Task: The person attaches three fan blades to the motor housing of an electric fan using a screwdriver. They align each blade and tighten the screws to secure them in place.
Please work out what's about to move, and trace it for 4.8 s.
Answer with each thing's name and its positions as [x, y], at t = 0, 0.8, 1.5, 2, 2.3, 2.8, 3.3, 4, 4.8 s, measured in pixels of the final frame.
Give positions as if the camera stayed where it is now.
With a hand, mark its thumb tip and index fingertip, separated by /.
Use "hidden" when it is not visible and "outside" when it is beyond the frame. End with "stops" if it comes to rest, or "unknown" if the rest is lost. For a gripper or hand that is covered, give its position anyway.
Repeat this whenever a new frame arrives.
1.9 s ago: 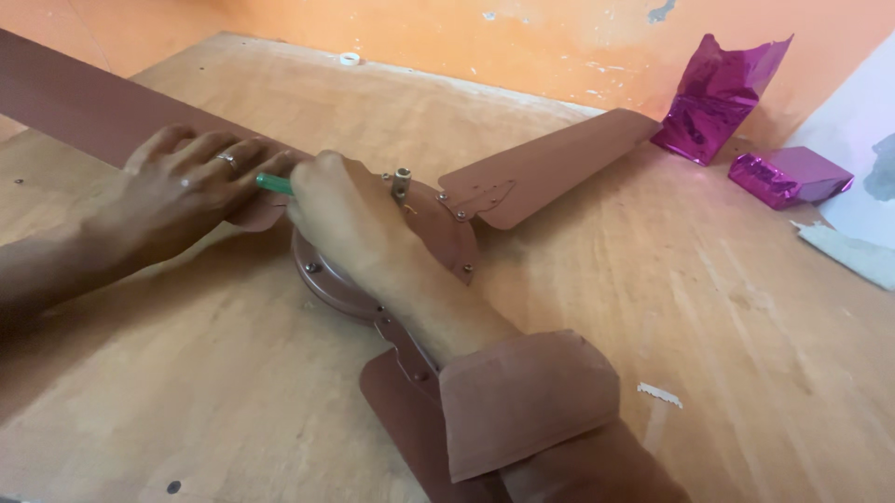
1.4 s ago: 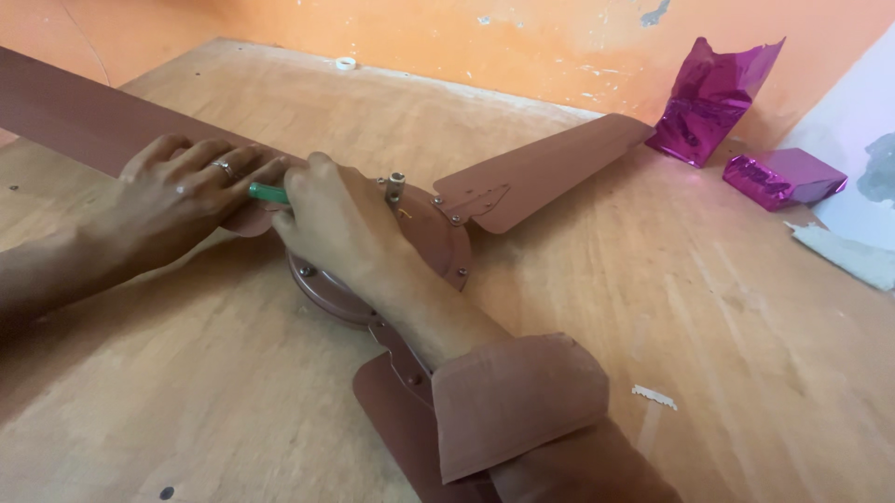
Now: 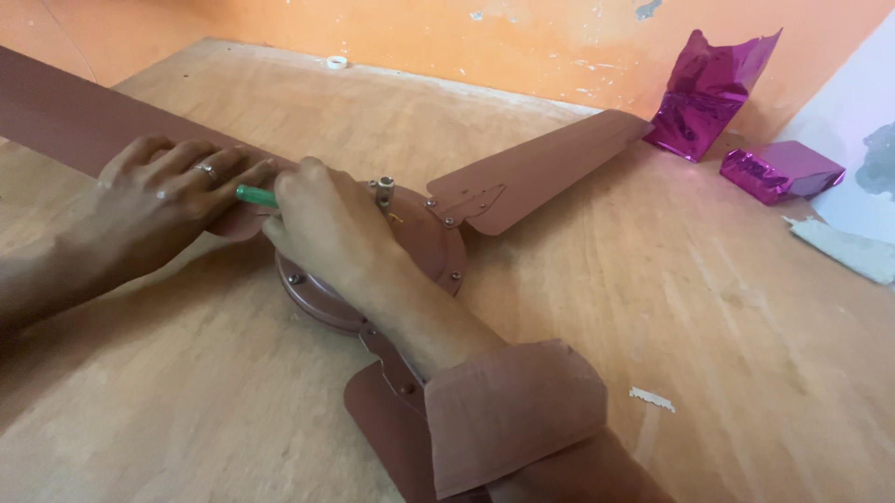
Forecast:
left hand: [229, 205]/[254, 168] [232, 208]/[250, 166] [226, 211]/[247, 170] [233, 205]/[262, 161] [236, 208]/[266, 164] [244, 220]/[266, 163] [242, 214]/[270, 163] stops
right hand: [273, 221]/[293, 205] [268, 209]/[289, 189] [278, 218]/[288, 200] [271, 219]/[293, 199] [283, 211]/[296, 205] [280, 213]/[291, 204] [279, 210]/[296, 195] [290, 207]/[297, 199] [279, 220]/[294, 196]

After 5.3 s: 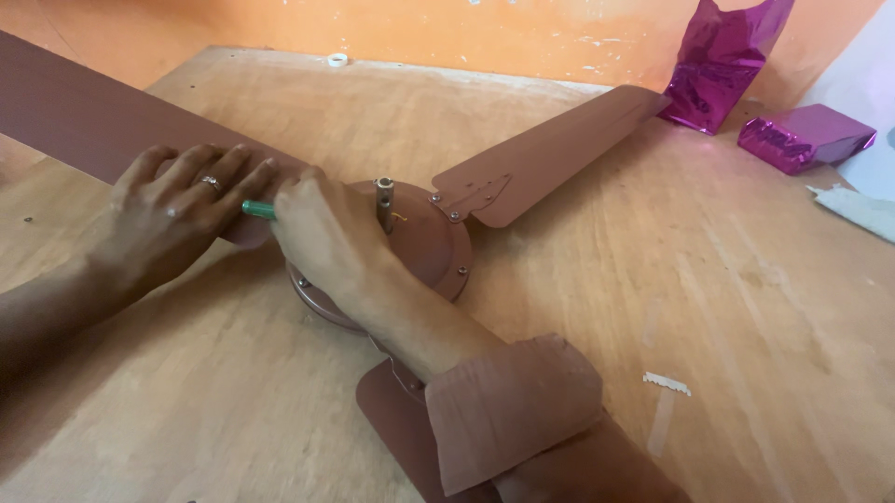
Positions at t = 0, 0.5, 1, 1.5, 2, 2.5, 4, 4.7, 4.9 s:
left hand: [242, 206]/[267, 164] [237, 205]/[266, 168] [249, 216]/[268, 171] [236, 208]/[268, 173] [232, 205]/[262, 168] [227, 204]/[265, 168] [231, 214]/[264, 170] [260, 252]/[265, 175] [254, 238]/[268, 171]
right hand: [288, 215]/[300, 209] [295, 226]/[300, 214] [283, 227]/[293, 211] [295, 221]/[296, 219] [290, 225]/[296, 214] [300, 212]/[299, 204] [301, 220]/[297, 219] [300, 221]/[295, 220] [295, 224]/[293, 228]

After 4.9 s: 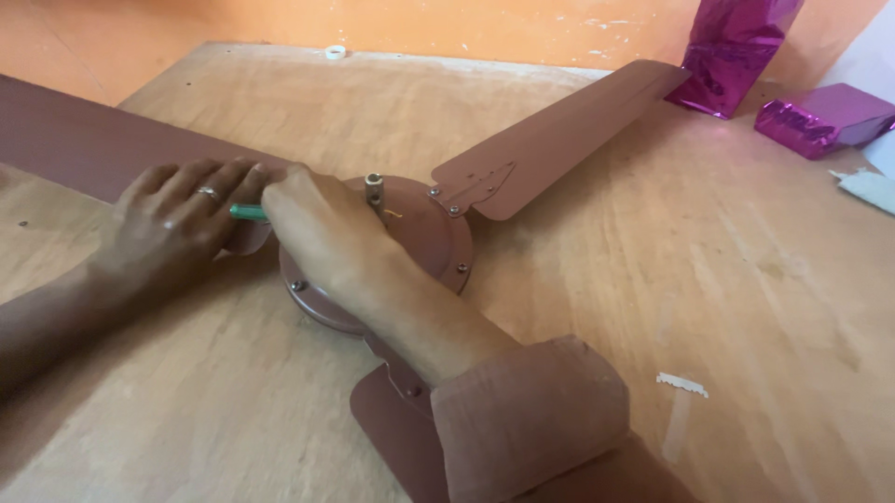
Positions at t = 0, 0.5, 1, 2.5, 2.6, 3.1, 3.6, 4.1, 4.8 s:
green-handled screwdriver: [252, 214] [257, 205] [250, 185] [256, 155] [255, 155] [249, 146] [242, 135] hidden hidden
left hand: [252, 232]/[264, 163] [255, 211]/[259, 162] [263, 232]/[251, 196] [266, 238]/[279, 216] [265, 238]/[279, 214] [264, 239]/[279, 216] [262, 240]/[272, 219] stops
right hand: [294, 216]/[291, 222] [300, 213]/[300, 216] [256, 201]/[258, 172] [271, 160]/[233, 101] [273, 164]/[238, 106] [270, 156]/[255, 108] [250, 171]/[244, 103] [261, 165]/[244, 100] [268, 167]/[244, 108]

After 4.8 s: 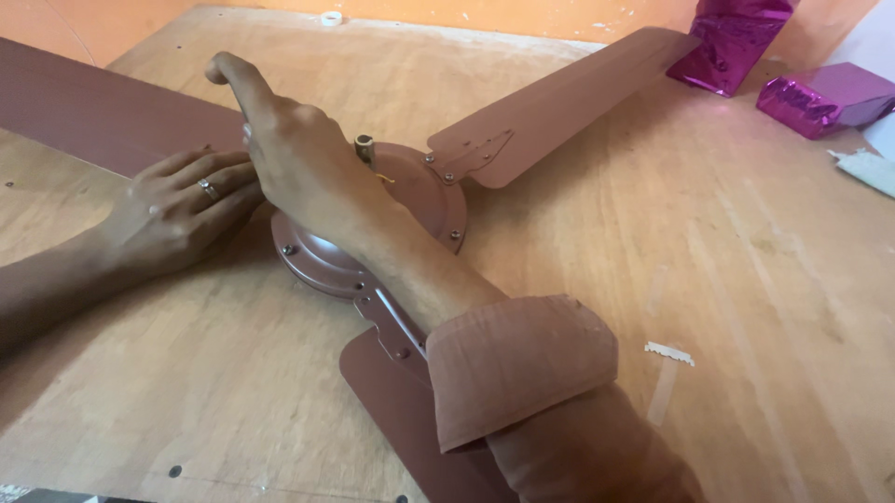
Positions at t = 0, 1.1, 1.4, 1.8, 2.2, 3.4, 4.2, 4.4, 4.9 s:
green-handled screwdriver: hidden hidden [192, 108] [164, 191] [168, 198] [167, 198] [169, 205] [171, 215] [171, 218]
left hand: [242, 209]/[260, 186] [238, 216]/[251, 194] [233, 212]/[243, 195] [219, 214]/[224, 199] [230, 223]/[242, 188] [233, 214]/[248, 175] [233, 219]/[251, 174] [236, 218]/[252, 172] [232, 215]/[246, 177]
right hand: [250, 127]/[221, 62] [235, 137]/[217, 64] [226, 138]/[204, 71] [211, 195]/[193, 164] [213, 198]/[202, 178] [214, 194]/[204, 178] [211, 198]/[191, 173] [210, 194]/[188, 174] [210, 191]/[194, 167]

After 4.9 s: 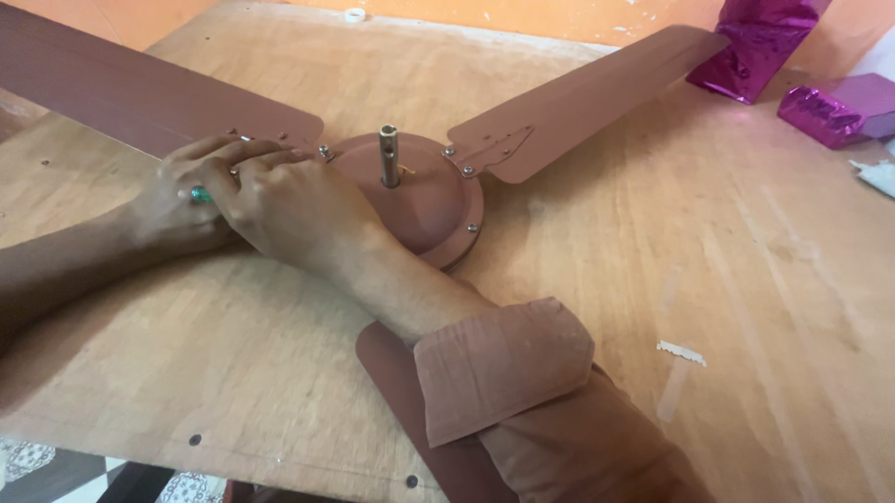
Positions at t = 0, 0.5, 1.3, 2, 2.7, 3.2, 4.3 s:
green-handled screwdriver: [201, 194] [204, 192] [223, 216] [264, 282] [405, 236] [405, 239] [412, 256]
left hand: [256, 197]/[271, 160] [258, 189]/[274, 153] [282, 201]/[314, 153] [279, 261]/[302, 157] [302, 314]/[308, 303] [298, 312]/[243, 302] [274, 289]/[285, 268]
right hand: [239, 171]/[226, 146] [243, 170]/[238, 149] [266, 199]/[249, 161] [288, 259]/[274, 239] [385, 256]/[434, 209] [400, 301]/[431, 212] [397, 301]/[423, 199]

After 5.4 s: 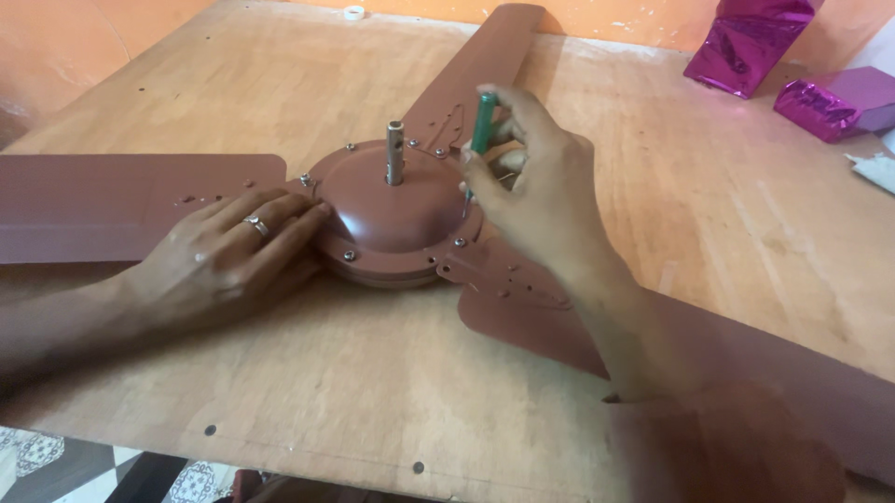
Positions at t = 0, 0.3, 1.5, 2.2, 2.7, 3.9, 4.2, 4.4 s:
green-handled screwdriver: [478, 144] [480, 159] [480, 179] [470, 172] [446, 161] [337, 182] [348, 184] [364, 180]
left hand: [288, 240]/[321, 210] [305, 260]/[350, 248] [304, 267]/[343, 247] [304, 267]/[343, 249] [299, 233]/[323, 206] [284, 237]/[309, 214] [287, 233]/[312, 214] [281, 237]/[313, 210]
right hand: [468, 154]/[484, 90] [469, 164]/[475, 114] [468, 173]/[454, 142] [456, 185]/[437, 111] [426, 178]/[441, 100] [332, 196]/[302, 144] [322, 195]/[324, 141] [334, 189]/[344, 131]

